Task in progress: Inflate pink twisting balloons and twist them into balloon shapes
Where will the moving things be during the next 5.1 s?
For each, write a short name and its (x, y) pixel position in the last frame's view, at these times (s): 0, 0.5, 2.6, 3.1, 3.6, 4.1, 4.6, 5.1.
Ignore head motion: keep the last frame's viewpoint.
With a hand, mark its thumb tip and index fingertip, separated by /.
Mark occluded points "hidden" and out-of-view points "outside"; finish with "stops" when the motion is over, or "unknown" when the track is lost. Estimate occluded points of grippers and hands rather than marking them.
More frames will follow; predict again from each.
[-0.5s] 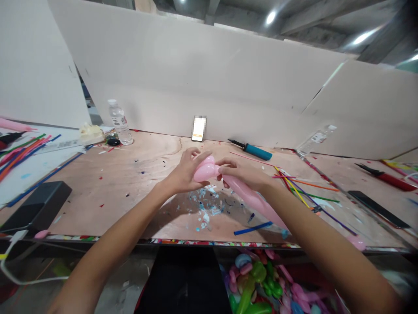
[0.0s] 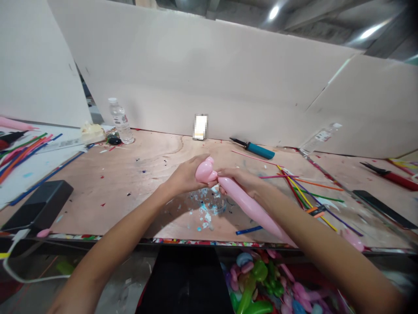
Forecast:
long pink twisting balloon: (243, 200) (209, 186) (215, 185) (214, 179) (215, 175) (215, 157) (210, 172) (205, 158)
left hand: (214, 183)/(211, 156) (203, 197)/(213, 178) (196, 161)/(205, 154) (188, 149)/(205, 157) unknown
right hand: (225, 183)/(213, 177) (218, 190)/(221, 189) unknown

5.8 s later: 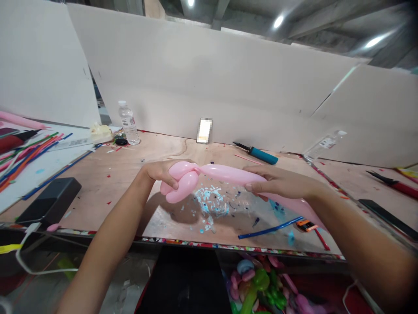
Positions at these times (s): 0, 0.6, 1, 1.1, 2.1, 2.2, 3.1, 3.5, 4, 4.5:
long pink twisting balloon: (219, 173) (205, 180) (201, 172) (200, 172) (194, 169) (196, 167) (198, 142) (206, 147) (213, 160) (211, 184)
left hand: (177, 189)/(197, 171) (180, 183)/(192, 176) (178, 160)/(189, 161) (176, 155)/(188, 156) (171, 145)/(187, 144) (171, 142)/(183, 140) (184, 128)/(183, 127) (193, 136)/(187, 131) (204, 177)/(205, 140) (209, 201)/(226, 172)
right hand: (247, 187)/(240, 186) (213, 206)/(205, 199) (202, 172)/(199, 177) (202, 167)/(196, 176) (202, 175)/(190, 188) (200, 173)/(194, 183) (208, 157)/(203, 148) (204, 147)/(200, 152) (210, 170)/(211, 150) unknown

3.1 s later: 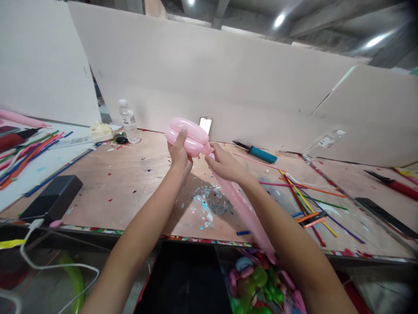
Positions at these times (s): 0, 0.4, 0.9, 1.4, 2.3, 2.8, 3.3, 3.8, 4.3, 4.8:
long pink twisting balloon: (198, 141) (205, 146) (212, 158) (211, 182) (202, 185) (200, 177) (193, 157) (186, 152) (186, 152) (182, 179)
left hand: (184, 127)/(183, 126) (194, 135)/(187, 130) (204, 175)/(205, 139) (208, 198)/(226, 170) (194, 197)/(210, 183) (188, 187)/(205, 168) (162, 153)/(181, 149) (154, 144)/(173, 139) (163, 145)/(177, 139) (162, 149)/(183, 150)
right hand: (208, 156)/(203, 147) (204, 146)/(200, 150) (210, 168)/(211, 149) unknown

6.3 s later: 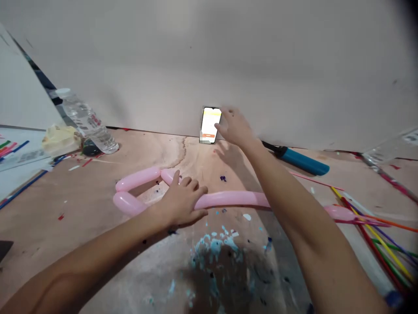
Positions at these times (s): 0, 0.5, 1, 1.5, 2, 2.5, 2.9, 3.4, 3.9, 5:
long pink twisting balloon: (216, 200) (212, 198) (210, 198) (210, 198) (210, 198) (210, 199) (211, 199) (211, 199) (214, 198) (296, 251)
left hand: (209, 213)/(206, 192) (207, 210)/(204, 192) (207, 209)/(203, 192) (206, 209)/(203, 192) (205, 209)/(203, 192) (205, 209)/(203, 193) (205, 209)/(204, 193) (205, 209)/(204, 193) (205, 209)/(204, 193) (192, 223)/(194, 204)
right hand: (216, 125)/(220, 108) (217, 125)/(221, 119) (214, 122)/(217, 124) (220, 124)/(215, 126) (208, 141)/(213, 134) (211, 134)/(212, 142) (209, 139)/(212, 142) (209, 135)/(213, 141) unknown

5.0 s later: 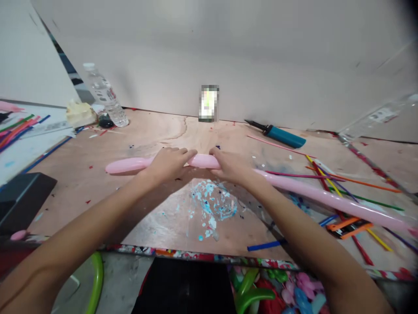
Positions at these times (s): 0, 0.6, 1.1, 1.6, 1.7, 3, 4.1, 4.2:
long pink twisting balloon: (265, 177) (243, 175) (256, 159) (243, 152) (243, 151) (266, 161) (273, 153) (276, 147)
left hand: (193, 167)/(195, 156) (194, 172)/(189, 165) (200, 164)/(197, 161) (200, 163)/(197, 161) (200, 163)/(197, 161) (189, 155)/(184, 148) (188, 147)/(183, 142) (177, 141)/(173, 138)
right hand: (211, 170)/(210, 158) (211, 143)/(213, 138) (212, 119)/(215, 118) (199, 120)/(215, 115) (199, 120)/(215, 115) (220, 160)/(220, 152) (229, 148)/(226, 143) (241, 144)/(238, 140)

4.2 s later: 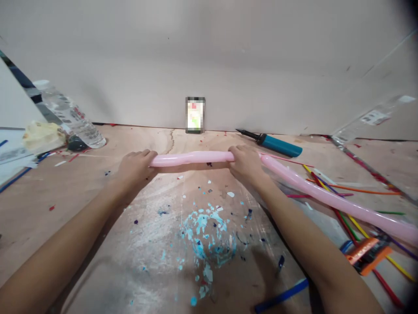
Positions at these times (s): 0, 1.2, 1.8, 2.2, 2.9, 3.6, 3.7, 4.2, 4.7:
long pink twisting balloon: (274, 166) (282, 176) (290, 187) (293, 189) (298, 196) (298, 198) (297, 208) (306, 236) (306, 233)
left hand: (160, 165)/(155, 161) (176, 178)/(176, 167) (181, 185)/(184, 185) (185, 196)/(187, 174) (189, 201)/(188, 186) (189, 199)/(189, 189) (183, 193)/(185, 182) (194, 204)/(186, 192) (190, 201)/(183, 198)
right hand: (233, 160)/(230, 155) (211, 177)/(207, 167) (202, 186)/(195, 179) (197, 192)/(197, 181) (204, 194)/(201, 187) (200, 196)/(197, 190) (198, 196)/(199, 188) (192, 200)/(194, 202) (194, 204)/(195, 203)

